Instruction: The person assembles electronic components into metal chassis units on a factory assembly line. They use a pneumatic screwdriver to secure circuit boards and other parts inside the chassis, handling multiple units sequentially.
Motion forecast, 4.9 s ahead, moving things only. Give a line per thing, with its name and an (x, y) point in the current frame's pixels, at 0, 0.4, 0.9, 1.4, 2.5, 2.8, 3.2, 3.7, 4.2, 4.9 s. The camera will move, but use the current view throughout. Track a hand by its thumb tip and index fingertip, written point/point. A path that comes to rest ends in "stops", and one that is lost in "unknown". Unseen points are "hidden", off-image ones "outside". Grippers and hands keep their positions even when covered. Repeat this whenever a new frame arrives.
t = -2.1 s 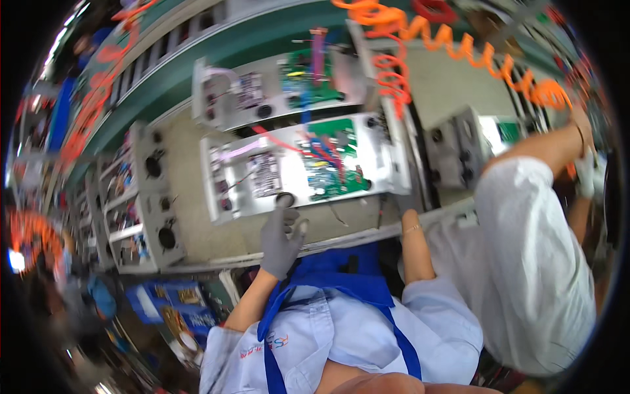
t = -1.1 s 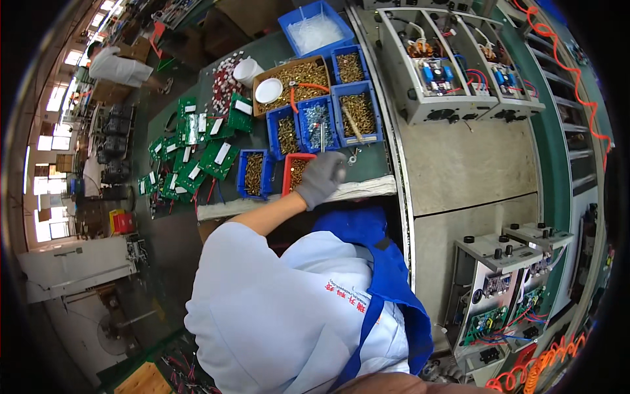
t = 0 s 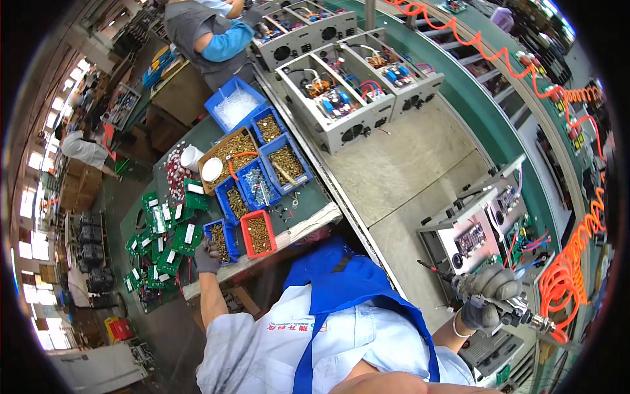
pneumatic screwdriver: (497, 301) (505, 310) (520, 330) (520, 336) (536, 314) (535, 304) (529, 296) (531, 294) (534, 297) (518, 342)
handful of brass screws: hidden hidden (434, 278) (458, 284) hidden hidden hidden hidden hidden (452, 291)
left hand: (205, 239)/(207, 237) (210, 222)/(214, 219) (447, 264)/(446, 269) (466, 270)/(464, 281) (459, 295)/(473, 274) (458, 293)/(470, 280) (457, 292)/(465, 280) (457, 287)/(466, 277) (462, 286)/(469, 270) (468, 280)/(462, 289)
right hand: (490, 313)/(499, 295) (499, 321)/(510, 297) (515, 338)/(532, 324) (519, 345)/(534, 336) (535, 315)/(547, 303) (531, 296)/(543, 288) (523, 283)/(536, 274) (527, 282)/(539, 272) (531, 287)/(544, 277) (513, 348)/(537, 330)

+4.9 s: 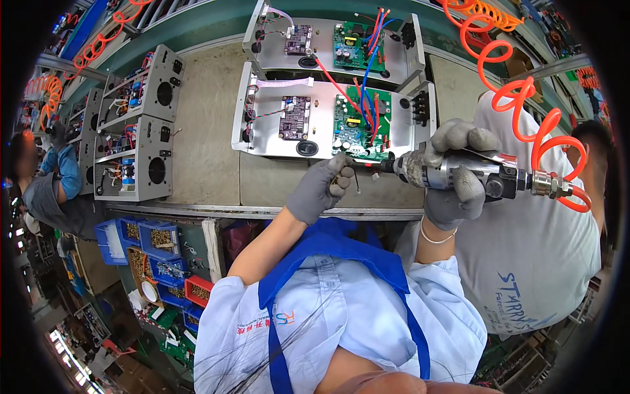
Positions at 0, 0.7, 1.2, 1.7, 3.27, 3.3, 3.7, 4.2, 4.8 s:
pneumatic screwdriver: (461, 173) (468, 172) (445, 149) (441, 147) (493, 96) (491, 83) (468, 11) outside (447, 10)
handful of brass screws: (337, 178) (358, 182) (324, 180) (332, 184) hidden hidden (301, 55) (344, 35) hidden
left hand: (338, 152)/(348, 163) (354, 148)/(375, 170) (324, 153)/(337, 163) (335, 159)/(347, 168) (311, 104)/(324, 103) (307, 95)/(322, 94) (293, 27)/(317, 37) (350, 10)/(365, 25) (336, 13)/(349, 27)
right hand: (462, 187)/(478, 125) (469, 180)/(479, 128) (423, 141)/(435, 109) (417, 139)/(429, 107) (518, 125)/(533, 38) (516, 117)/(530, 31) unknown

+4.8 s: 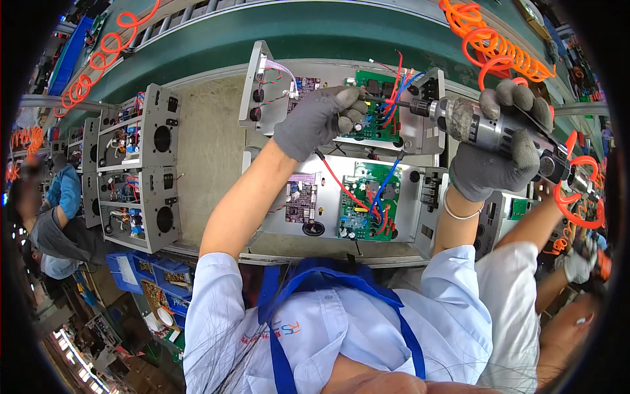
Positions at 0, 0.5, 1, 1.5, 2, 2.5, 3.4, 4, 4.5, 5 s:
pneumatic screwdriver: (492, 133) (499, 141) (446, 125) (439, 113) (429, 108) (480, 109) (476, 120) (468, 104) (436, 75) (425, 62)
left hand: (350, 85)/(364, 98) (362, 97)/(356, 104) (357, 139)/(360, 119) (356, 139)/(356, 126) (357, 140)/(356, 127) (340, 82)/(353, 91) (340, 74)/(354, 90) (357, 89)/(354, 99) (360, 125)/(353, 120) (358, 124)/(355, 121)
right hand: (524, 149)/(544, 101) (516, 145)/(535, 101) (425, 115)/(436, 85) (417, 101)/(421, 77) (404, 102)/(409, 75) (500, 117)/(511, 62) (497, 125)/(513, 84) (467, 92)/(478, 58) (413, 62)/(425, 39) (403, 54)/(408, 32)

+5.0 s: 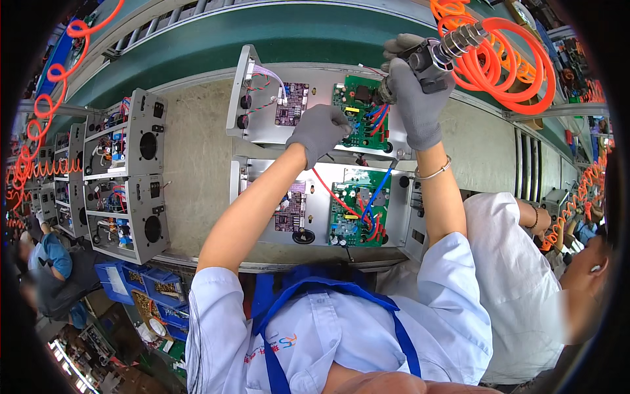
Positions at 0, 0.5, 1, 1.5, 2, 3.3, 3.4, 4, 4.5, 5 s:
pneumatic screwdriver: (418, 69) (423, 65) (501, 182) (336, 321) (269, 339) (461, 333) (473, 306) (477, 127) (422, 63) (400, 44)
handful of small brass screws: hidden hidden hidden hidden hidden (253, 210) (275, 184) (312, 116) hidden hidden
left hand: (347, 130)/(344, 126) (350, 130)/(347, 127) (259, 147)/(263, 134) (198, 347)/(200, 346) (220, 325)/(206, 318) (243, 190)/(261, 176) (267, 156)/(288, 154) (312, 82)/(330, 94) (330, 114)/(335, 121) (333, 115)/(335, 120)
right hand: (397, 61)/(402, 39) (399, 58)/(407, 38) (402, 148)/(414, 112) (262, 286)/(260, 251) (248, 342)/(245, 315) (487, 351)/(558, 327) (493, 325)/(564, 287) (506, 139)/(532, 80) (401, 50)/(406, 25) (378, 39)/(381, 20)

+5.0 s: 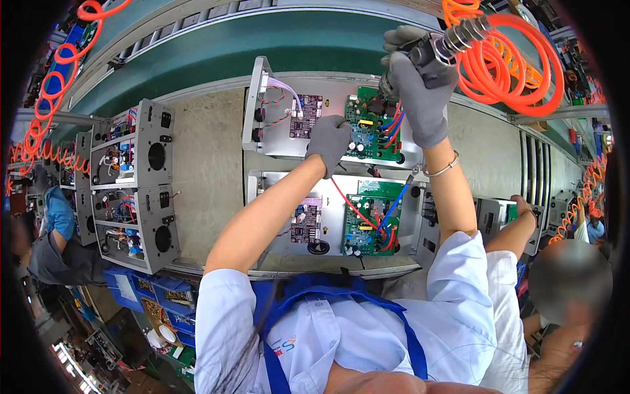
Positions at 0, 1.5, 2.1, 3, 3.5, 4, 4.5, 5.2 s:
pneumatic screwdriver: (418, 62) (482, 118) (457, 91) (471, 99) (479, 123) (515, 125) (465, 89) (472, 81)
handful of small brass screws: hidden (338, 114) (345, 124) (344, 123) (344, 116) (346, 129) (340, 130) (346, 123)
left hand: (347, 126)/(348, 131) (339, 87)/(350, 99) (346, 106)/(359, 105) (351, 100)/(360, 104) (344, 89)/(360, 97) (353, 109)/(365, 111) (350, 108)/(360, 112) (351, 106)/(360, 105)
right hand: (397, 57)/(400, 37) (495, 122)/(510, 81) (438, 74)/(450, 53) (462, 81)/(469, 54) (494, 126)/(512, 86) (507, 102)/(518, 80) (451, 75)/(462, 57) (457, 74)/(461, 50)

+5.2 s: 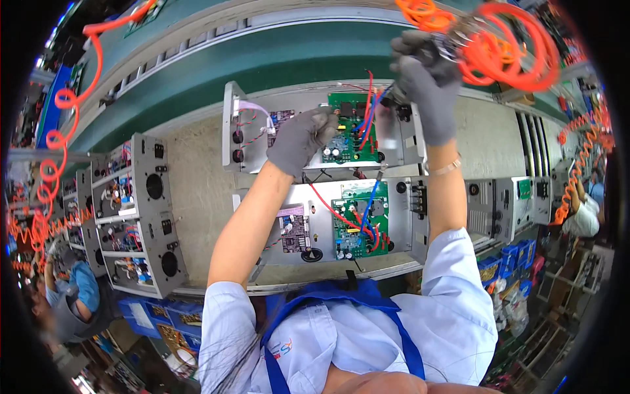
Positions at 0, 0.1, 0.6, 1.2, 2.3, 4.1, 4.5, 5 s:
pneumatic screwdriver: (428, 65) (439, 84) (407, 94) (395, 84) (423, 106) (459, 323) (455, 342) (458, 315)
handful of small brass screws: (321, 131) (319, 133) (316, 132) (317, 133) (311, 130) (331, 263) (320, 279) (341, 285)
left hand: (322, 115)/(332, 111) (322, 113)/(332, 109) (316, 108)/(329, 111) (320, 109)/(332, 110) (311, 106)/(325, 106) (322, 242)/(335, 238) (311, 260)/(326, 253) (338, 264)/(356, 262)
right hand: (410, 61)/(411, 36) (418, 68)/(420, 40) (389, 87)/(393, 59) (375, 78)/(374, 58) (407, 101)/(406, 71) (478, 336)/(495, 324) (478, 369)/(495, 352) (482, 333)/(498, 315)

